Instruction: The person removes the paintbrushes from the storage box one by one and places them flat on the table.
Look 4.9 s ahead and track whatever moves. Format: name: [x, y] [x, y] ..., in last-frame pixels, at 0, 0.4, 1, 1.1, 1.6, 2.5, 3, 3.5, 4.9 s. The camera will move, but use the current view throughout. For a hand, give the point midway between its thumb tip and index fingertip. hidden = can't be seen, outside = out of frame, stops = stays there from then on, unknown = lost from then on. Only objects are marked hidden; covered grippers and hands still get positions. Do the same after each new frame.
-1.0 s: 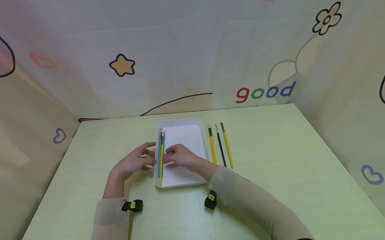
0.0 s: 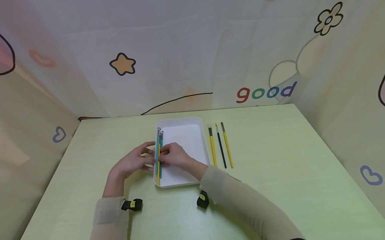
thin teal paintbrush: [157, 152] [157, 151] [158, 151] [158, 151] [158, 151] [172, 151] [182, 151] [190, 149] [225, 146]
right hand: [163, 153] [161, 152] [162, 153] [162, 153] [164, 150] [173, 147] [182, 148] [188, 146] [220, 140]

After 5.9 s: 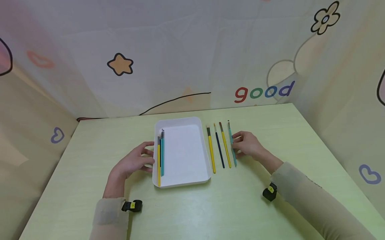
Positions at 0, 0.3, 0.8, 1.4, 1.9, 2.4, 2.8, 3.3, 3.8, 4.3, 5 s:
right hand: [231, 140] [231, 141] [232, 142] [230, 139] [213, 135] [194, 143] [185, 150] [173, 152] [168, 151] [166, 151] [163, 155]

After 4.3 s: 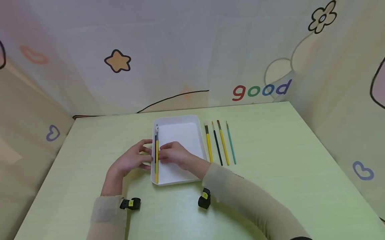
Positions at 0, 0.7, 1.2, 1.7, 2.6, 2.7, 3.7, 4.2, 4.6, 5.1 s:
yellow paintbrush: [157, 157] [156, 157] [160, 156] [165, 154] [183, 151] [185, 151] [213, 145] [227, 142] [234, 140] [238, 143]
right hand: [164, 149] [161, 153] [164, 152] [169, 149] [185, 145] [186, 144] [212, 139] [226, 135] [232, 134] [235, 137]

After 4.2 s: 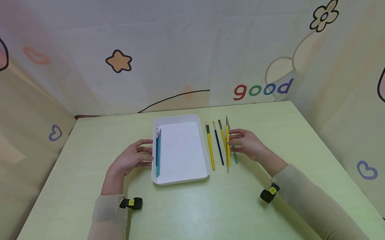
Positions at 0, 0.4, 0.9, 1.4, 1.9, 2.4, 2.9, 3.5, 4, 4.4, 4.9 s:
yellow paintbrush: [228, 141] [234, 139] [239, 141] [243, 142] [241, 141] [237, 143] stops
right hand: [227, 135] [233, 134] [236, 137] [239, 137] [240, 137] [236, 134] [217, 134] [198, 134] [182, 142] [175, 146] [168, 147]

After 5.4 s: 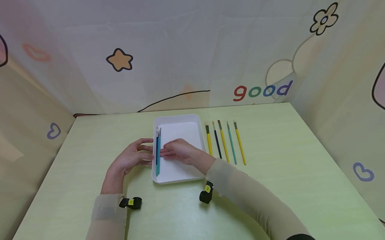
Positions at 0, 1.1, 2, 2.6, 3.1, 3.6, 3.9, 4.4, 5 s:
teal flat-tipped paintbrush: [158, 153] [156, 153] [160, 152] [166, 150] [176, 150] [189, 147] [196, 148] [210, 145] [227, 142]
right hand: [167, 146] [160, 151] [163, 151] [169, 149] [180, 148] [191, 146] [198, 148] [211, 145] [227, 141]

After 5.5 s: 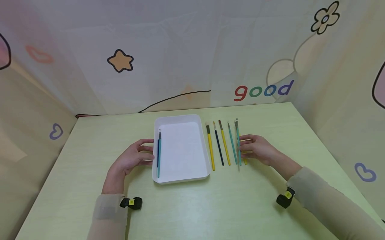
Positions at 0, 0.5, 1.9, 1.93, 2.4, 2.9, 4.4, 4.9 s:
teal flat-tipped paintbrush: [239, 143] [247, 142] [248, 142] [248, 142] [245, 142] [246, 141] [243, 132] [243, 132]
right hand: [237, 141] [245, 140] [249, 141] [249, 141] [246, 140] [244, 140] [219, 133] [203, 136]

